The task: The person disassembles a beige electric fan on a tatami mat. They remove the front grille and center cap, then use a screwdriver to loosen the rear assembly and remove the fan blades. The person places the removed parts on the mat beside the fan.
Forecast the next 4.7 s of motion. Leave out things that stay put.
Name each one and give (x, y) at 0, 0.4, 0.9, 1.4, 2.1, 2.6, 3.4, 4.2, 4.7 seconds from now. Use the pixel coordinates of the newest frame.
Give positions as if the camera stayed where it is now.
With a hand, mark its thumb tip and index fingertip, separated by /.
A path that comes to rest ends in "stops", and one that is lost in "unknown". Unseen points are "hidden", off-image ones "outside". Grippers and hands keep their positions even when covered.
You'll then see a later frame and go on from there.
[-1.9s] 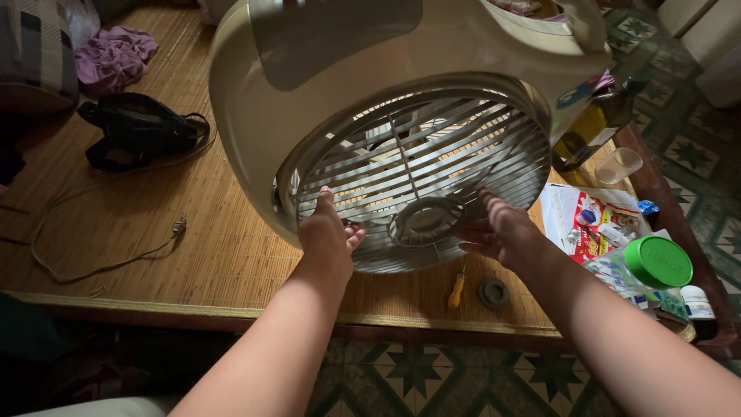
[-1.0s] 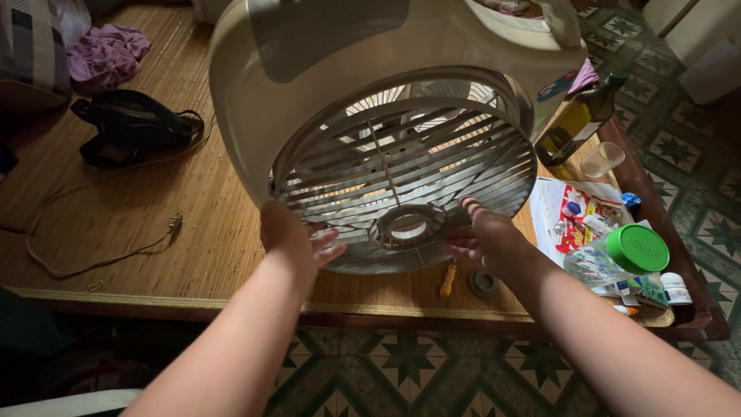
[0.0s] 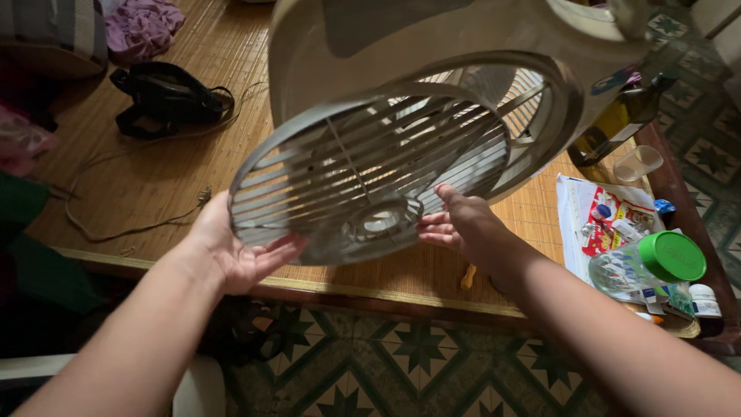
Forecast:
round gray fan grille: (373, 183) (357, 178) (303, 182) (263, 202) (216, 221) (160, 220) (156, 212) (168, 187) (182, 189)
left hand: (251, 182)/(296, 207) (207, 181)/(277, 213) (164, 214)/(228, 216) (105, 244)/(186, 241) (51, 274)/(134, 265) outside/(75, 264) outside/(50, 267) (132, 242)/(137, 245) (169, 240)/(165, 238)
right hand: (443, 186)/(436, 199) (424, 183)/(421, 195) (371, 182)/(363, 193) (344, 187)/(339, 193) (316, 150)/(308, 186) (286, 147)/(296, 184) (259, 146)/(267, 169) (242, 186)/(236, 191) (241, 191)/(236, 202)

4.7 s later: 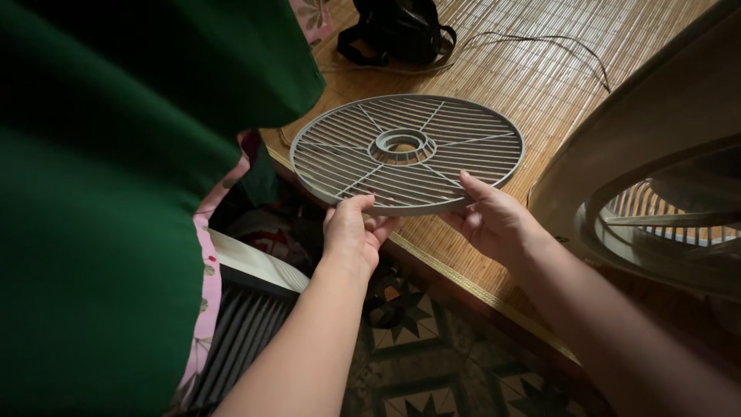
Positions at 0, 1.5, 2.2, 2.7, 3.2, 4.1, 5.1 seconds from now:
round gray fan grille: (404, 149) (397, 157) (393, 173) stops
left hand: (370, 197)/(361, 191) (386, 206)/(349, 215) (385, 209)/(377, 217) (374, 213)/(375, 216) (377, 207)/(373, 215) (486, 207)/(481, 214) (674, 254)/(655, 255)
right hand: (464, 175)/(448, 183) (458, 203)/(454, 202) (446, 213)/(438, 213) (439, 225)/(429, 221) (435, 221)/(424, 222) (550, 245)/(525, 245) (683, 321)/(644, 306)

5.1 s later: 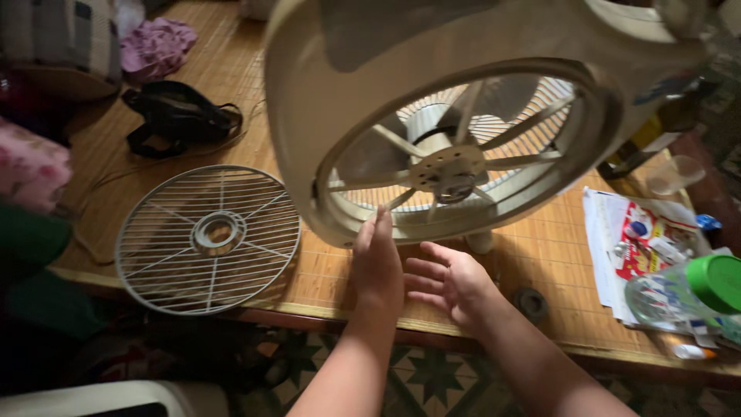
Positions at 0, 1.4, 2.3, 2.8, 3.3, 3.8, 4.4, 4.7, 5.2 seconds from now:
beige electric box fan: (457, 122) (457, 122) (457, 122) (457, 122) (456, 104) (444, 111) (442, 125) (441, 122) (433, 137)
left hand: (379, 209)/(391, 211) (459, 209)/(457, 219) (427, 98)/(393, 17) (429, 99)/outside (347, 95)/(255, 5) (328, 107)/(268, 30) (324, 93)/(267, 25) (325, 94)/(263, 25) (340, 95)/(276, 48)
right hand: (434, 247)/(423, 247) (497, 253)/(487, 248) (588, 166)/(643, 129) (550, 135)/outside (535, 119)/outside (526, 100)/outside (527, 88)/outside (534, 101)/outside (544, 129)/(558, 77)

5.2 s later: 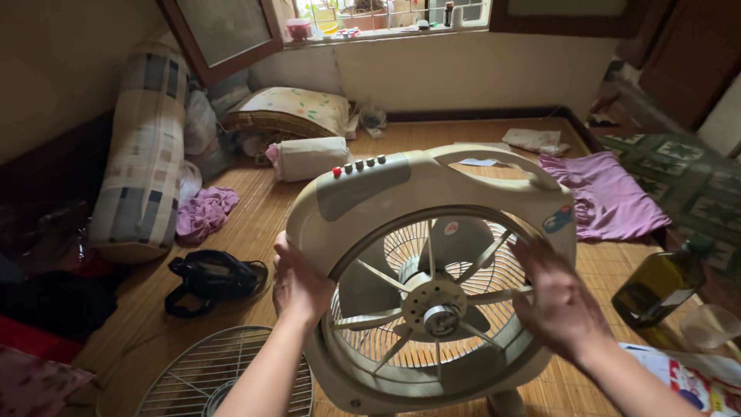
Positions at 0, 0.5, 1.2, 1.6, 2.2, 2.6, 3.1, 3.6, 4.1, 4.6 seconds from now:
beige electric box fan: (432, 280) (430, 282) (430, 280) (431, 279) (434, 282) (432, 277) (440, 278) (439, 258) (434, 259) (425, 257)
left hand: (339, 268)/(289, 238) (330, 279)/(291, 235) (336, 275)/(294, 236) (339, 279)/(294, 242) (344, 295)/(291, 254) (336, 301)/(287, 258) (346, 322)/(280, 268) (399, 235)/(334, 175) (421, 250)/(375, 206) (392, 272)/(373, 202)
right hand: (517, 293)/(519, 249) (484, 333)/(493, 338) (489, 364)/(489, 329) (522, 359)/(510, 326) (523, 234)/(557, 177) (509, 227)/(520, 170) (473, 230)/(489, 190) (476, 217)/(492, 169) (470, 238)/(484, 188) (473, 247)/(482, 194)

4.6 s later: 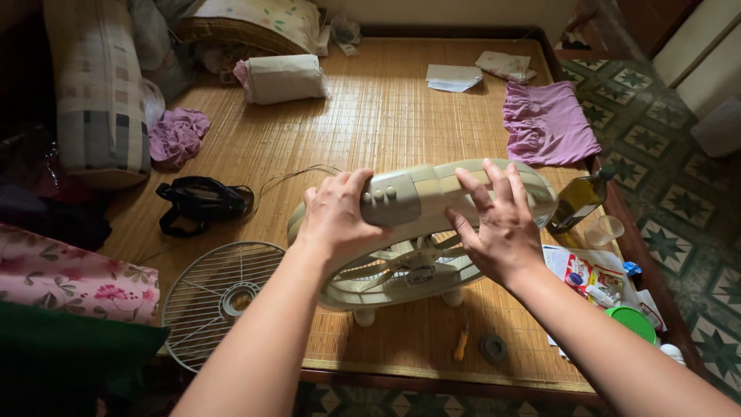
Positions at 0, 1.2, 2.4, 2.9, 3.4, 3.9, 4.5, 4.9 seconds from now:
beige electric box fan: (417, 232) (413, 228) (428, 234) (429, 240) (426, 236) (419, 229) (426, 234) (428, 238)
left hand: (388, 237)/(370, 176) (399, 235)/(375, 169) (435, 247)/(377, 197) (414, 271)/(382, 194) (419, 260)/(382, 193) (437, 270)/(380, 212) (438, 287)/(376, 209) (425, 285)/(378, 208)
right hand: (450, 215)/(460, 173) (484, 174)/(488, 160) (455, 184)/(479, 164) (427, 194)/(464, 180) (429, 188)/(457, 169) (432, 197)/(450, 171) (432, 194)/(448, 181) (412, 221)/(481, 175)

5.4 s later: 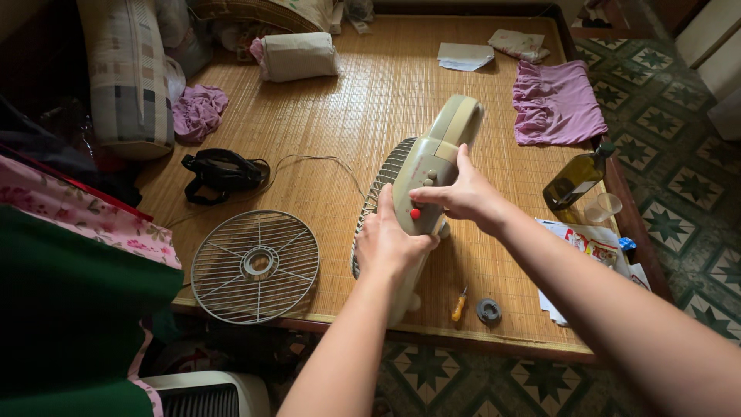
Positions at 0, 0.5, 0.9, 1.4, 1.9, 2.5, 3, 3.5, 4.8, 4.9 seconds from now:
left hand: (435, 244)/(381, 182) (454, 246)/(390, 194) (460, 244)/(388, 200) (467, 242)/(391, 204) (471, 236)/(388, 203) (417, 169)/(388, 158) (449, 161)/(432, 132) (451, 172)/(452, 157) (476, 158)/(462, 139) (479, 156)/(465, 137)
right hand: (414, 197)/(469, 146) (428, 204)/(467, 144) (429, 204)/(456, 142) (431, 202)/(451, 137) (424, 199)/(448, 140) (409, 220)/(459, 170) (398, 259)/(467, 194) (401, 262)/(461, 198) (439, 253)/(479, 180) (443, 252)/(479, 177)

